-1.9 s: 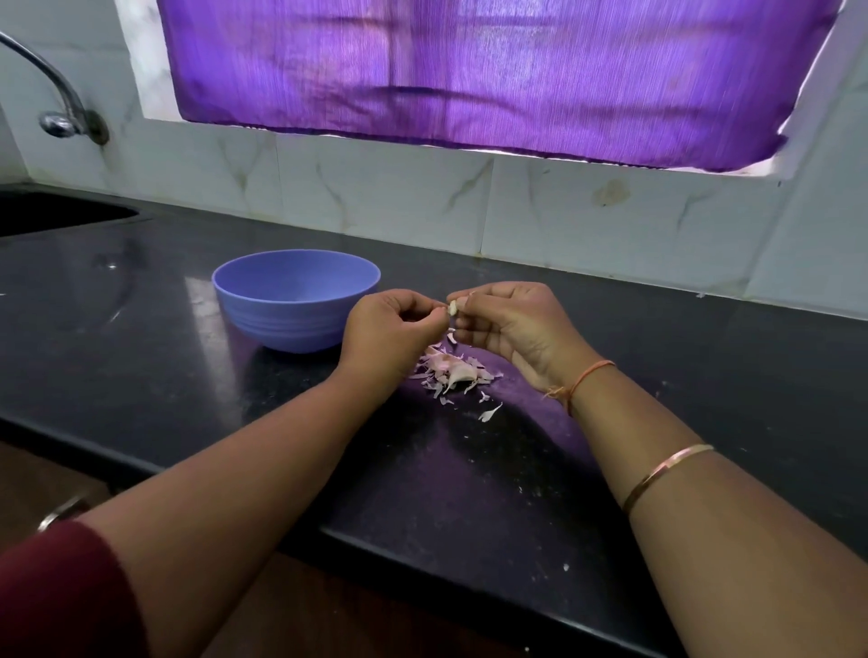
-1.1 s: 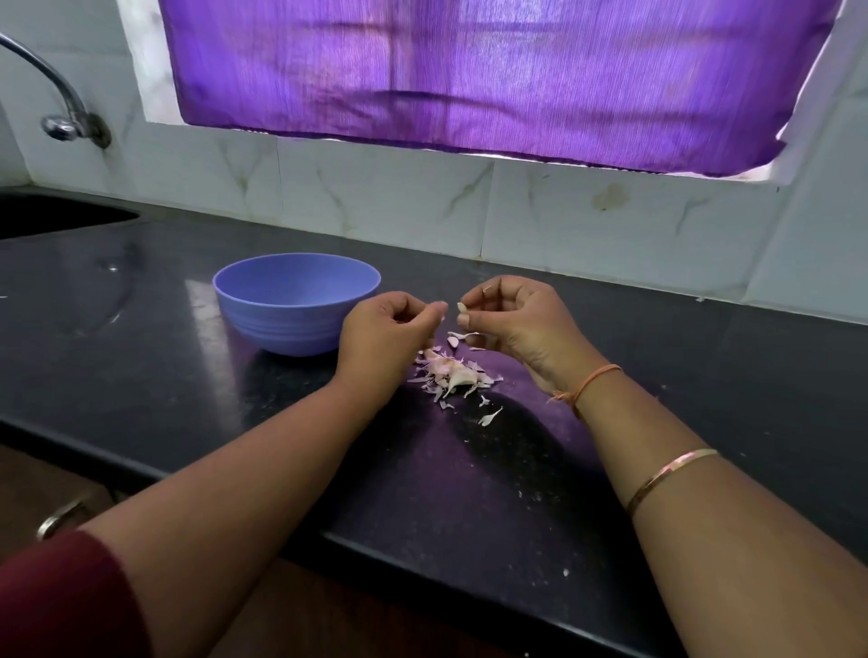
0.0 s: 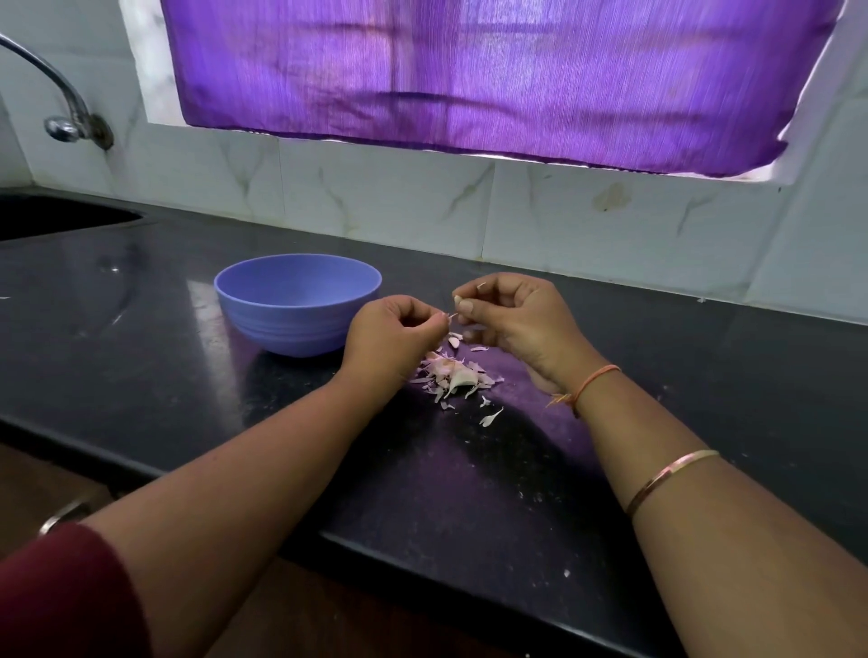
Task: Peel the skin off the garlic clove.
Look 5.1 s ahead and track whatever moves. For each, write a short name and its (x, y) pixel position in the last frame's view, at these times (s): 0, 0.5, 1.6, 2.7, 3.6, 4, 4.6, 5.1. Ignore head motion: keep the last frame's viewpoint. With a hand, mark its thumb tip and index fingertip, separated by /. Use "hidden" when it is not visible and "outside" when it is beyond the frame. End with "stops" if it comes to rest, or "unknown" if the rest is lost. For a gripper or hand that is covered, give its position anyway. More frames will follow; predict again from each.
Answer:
small garlic clove: (458, 301) (465, 304) (467, 298) hidden hidden (354, 270) hidden hidden
left hand: (442, 314)/(446, 325) (429, 307)/(448, 316) (436, 307)/(440, 316) (438, 312)/(441, 326) (437, 310)/(442, 324) (430, 320)/(432, 316) (424, 315)/(432, 325) (434, 312)/(434, 314)
right hand: (458, 310)/(456, 300) (464, 319)/(466, 301) (462, 308)/(460, 291) (467, 280)/(461, 280) (458, 280)/(461, 266) (360, 258)/(351, 257) (470, 337)/(459, 337) (470, 365)/(452, 356)

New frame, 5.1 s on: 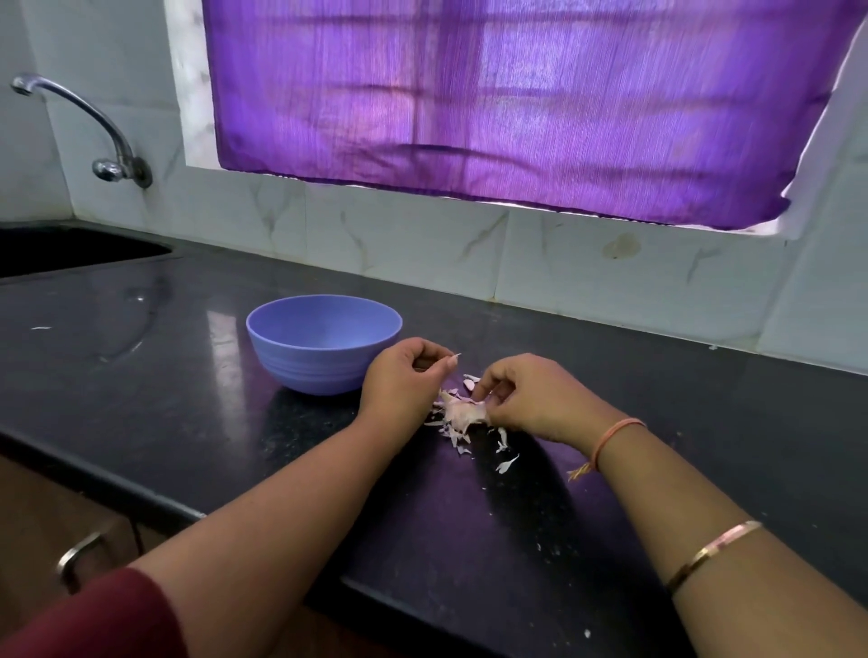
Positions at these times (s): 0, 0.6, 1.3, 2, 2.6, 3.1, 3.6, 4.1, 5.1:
larger garlic clove: (471, 414) (476, 408) (487, 383) (481, 368) stops
left hand: (452, 356)/(452, 357) (432, 368)/(461, 369) (481, 366)/(479, 367) (482, 369)/(479, 364) (456, 359)/(470, 352) (482, 372)/(486, 372) (474, 368)/(483, 367) (477, 369)/(482, 368) (463, 368)/(465, 365)
right hand: (486, 409)/(469, 399) (460, 418)/(463, 396) (489, 394)/(478, 359) (480, 373)/(483, 368) (486, 392)/(482, 392) (486, 372)/(483, 366) (483, 367)/(480, 360) (473, 371)/(470, 363) (477, 377)/(472, 368)

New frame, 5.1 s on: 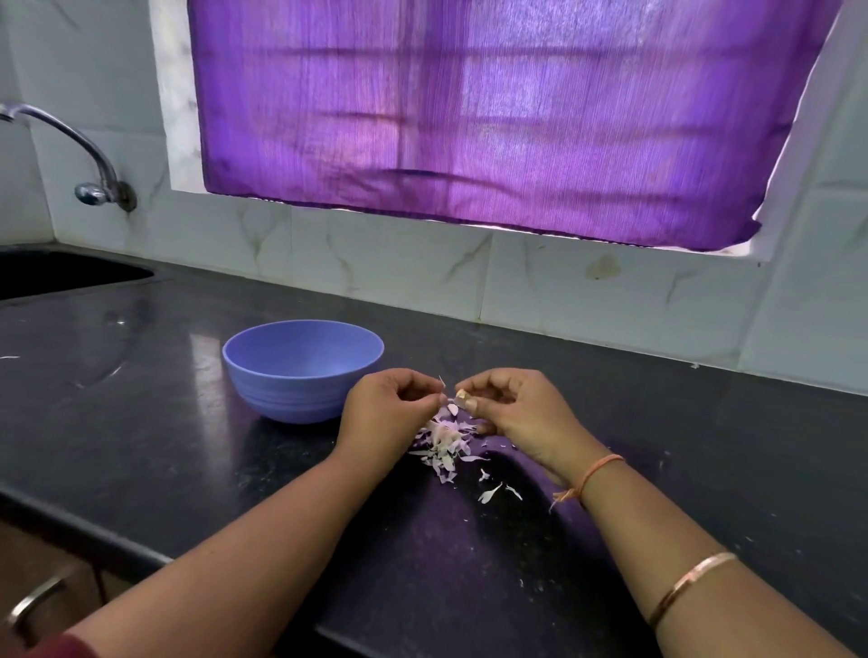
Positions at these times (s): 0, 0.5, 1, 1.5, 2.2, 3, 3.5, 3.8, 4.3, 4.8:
larger garlic clove: (462, 396) (462, 400) (464, 407) (464, 403) (466, 376) (465, 385) (463, 388) (458, 389) (457, 383) (471, 364)
left hand: (445, 394)/(447, 391) (457, 394)/(461, 397) (453, 400)/(459, 405) (444, 393)/(451, 403) (439, 387)/(440, 402) (459, 383)/(465, 388) (456, 386)/(460, 390) (456, 385)/(454, 396) (450, 389)/(450, 398) (454, 383)/(442, 401)
right hand: (459, 403)/(453, 394) (463, 406)/(460, 396) (464, 405)/(454, 395) (463, 410)/(460, 397) (471, 388)/(466, 361) (460, 392)/(460, 377) (455, 395)/(455, 380) (450, 399)/(454, 383) (449, 400)/(454, 381) (467, 368)/(466, 359)

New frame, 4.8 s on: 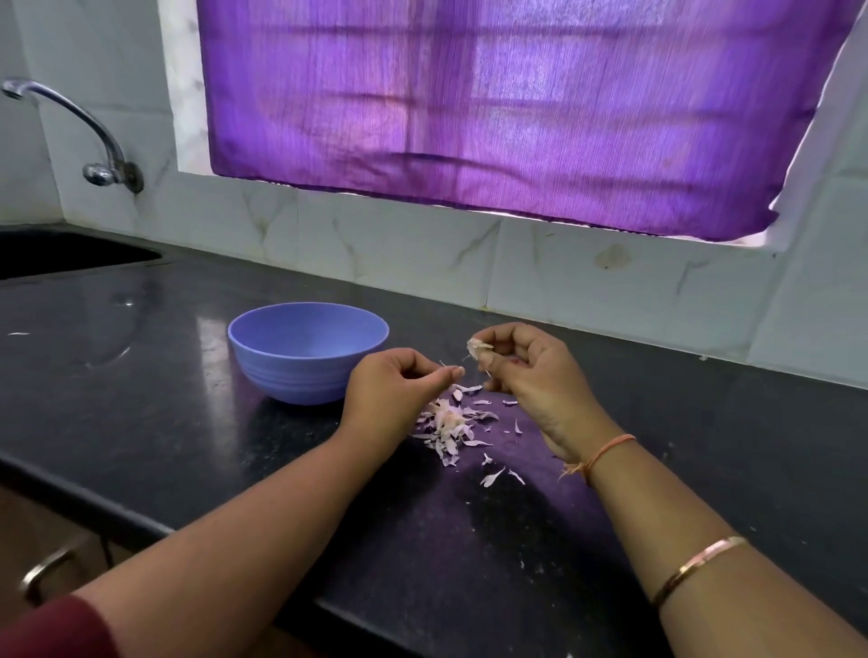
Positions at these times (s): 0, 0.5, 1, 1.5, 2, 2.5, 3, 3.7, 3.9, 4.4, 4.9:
larger garlic clove: (477, 349) (466, 363) (453, 368) (482, 334) (467, 357) (464, 366) (458, 362) (467, 357) (472, 361) (474, 367) (468, 363)
left hand: (459, 368)/(447, 386) (461, 362)/(465, 363) (449, 370)/(454, 376) (440, 370)/(440, 381) (448, 361)/(456, 349) (454, 360)/(463, 361) (443, 357)/(451, 370) (434, 361)/(443, 375) (443, 367)/(443, 368) (463, 366)/(470, 367) (450, 361)/(460, 367)
right hand: (473, 353)/(472, 343) (466, 369)/(462, 361) (455, 375)/(450, 368) (479, 344)/(479, 333) (466, 357)/(458, 348) (465, 372)/(463, 362) (465, 367)/(457, 357) (456, 372)/(456, 354) (458, 379)/(464, 357) (457, 372)/(470, 361) (464, 373)/(469, 359)

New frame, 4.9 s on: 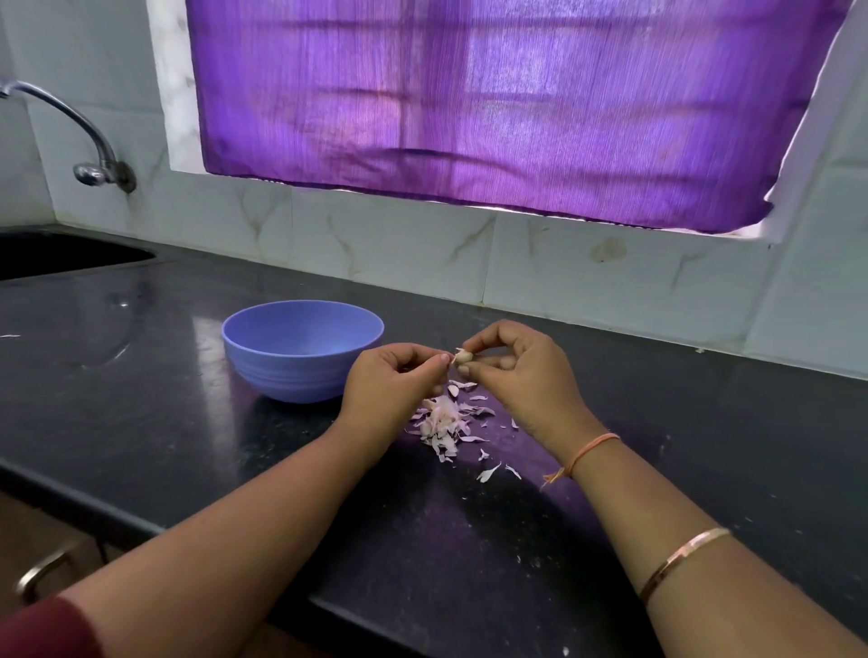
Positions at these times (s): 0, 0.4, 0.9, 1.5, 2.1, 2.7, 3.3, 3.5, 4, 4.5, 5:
left hand: (445, 357)/(454, 363) (454, 361)/(462, 365) (446, 361)/(453, 368) (448, 371)/(455, 379) (438, 364)/(439, 378) (451, 364)/(458, 363) (444, 369)/(453, 366) (444, 371)/(452, 367) (439, 371)/(459, 375) (442, 366)/(457, 364) (433, 359)/(446, 356)
right hand: (459, 368)/(463, 354) (463, 365)/(468, 361) (454, 367)/(461, 361) (464, 371)/(462, 368) (472, 354)/(468, 346) (470, 364)/(464, 345) (452, 362)/(460, 358) (452, 368)/(460, 364) (456, 373)/(461, 375) (465, 367)/(459, 364) (463, 370)/(450, 361)

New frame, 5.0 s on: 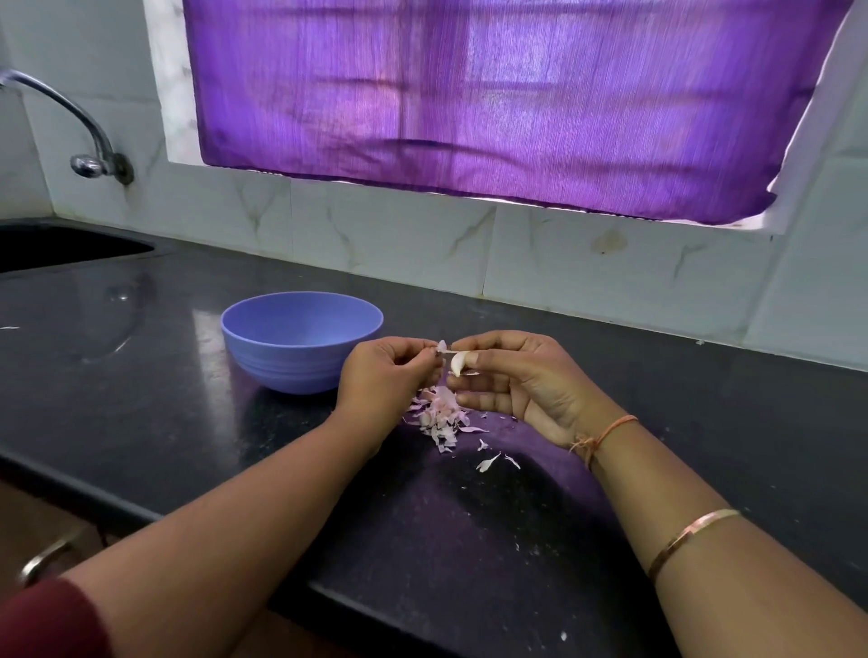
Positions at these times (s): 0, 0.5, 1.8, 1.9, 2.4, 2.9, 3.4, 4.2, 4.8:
larger garlic clove: (458, 362) (475, 375) (462, 363) (456, 360) (473, 339) (469, 353) (468, 357) (462, 360) (462, 345)
left hand: (432, 349)/(446, 347) (421, 344)/(436, 344) (453, 358)/(456, 363) (451, 355)/(454, 360) (434, 350)/(437, 361) (447, 360)/(454, 350) (452, 358)/(462, 362) (451, 356)/(454, 364) (450, 353)/(456, 348)
right hand: (462, 361)/(449, 352) (471, 375)/(459, 355) (455, 377)/(459, 365) (452, 375)/(456, 364) (464, 354)/(467, 337) (463, 367)/(463, 350) (467, 363)/(473, 355) (459, 366)/(473, 361) (453, 361)/(468, 340)

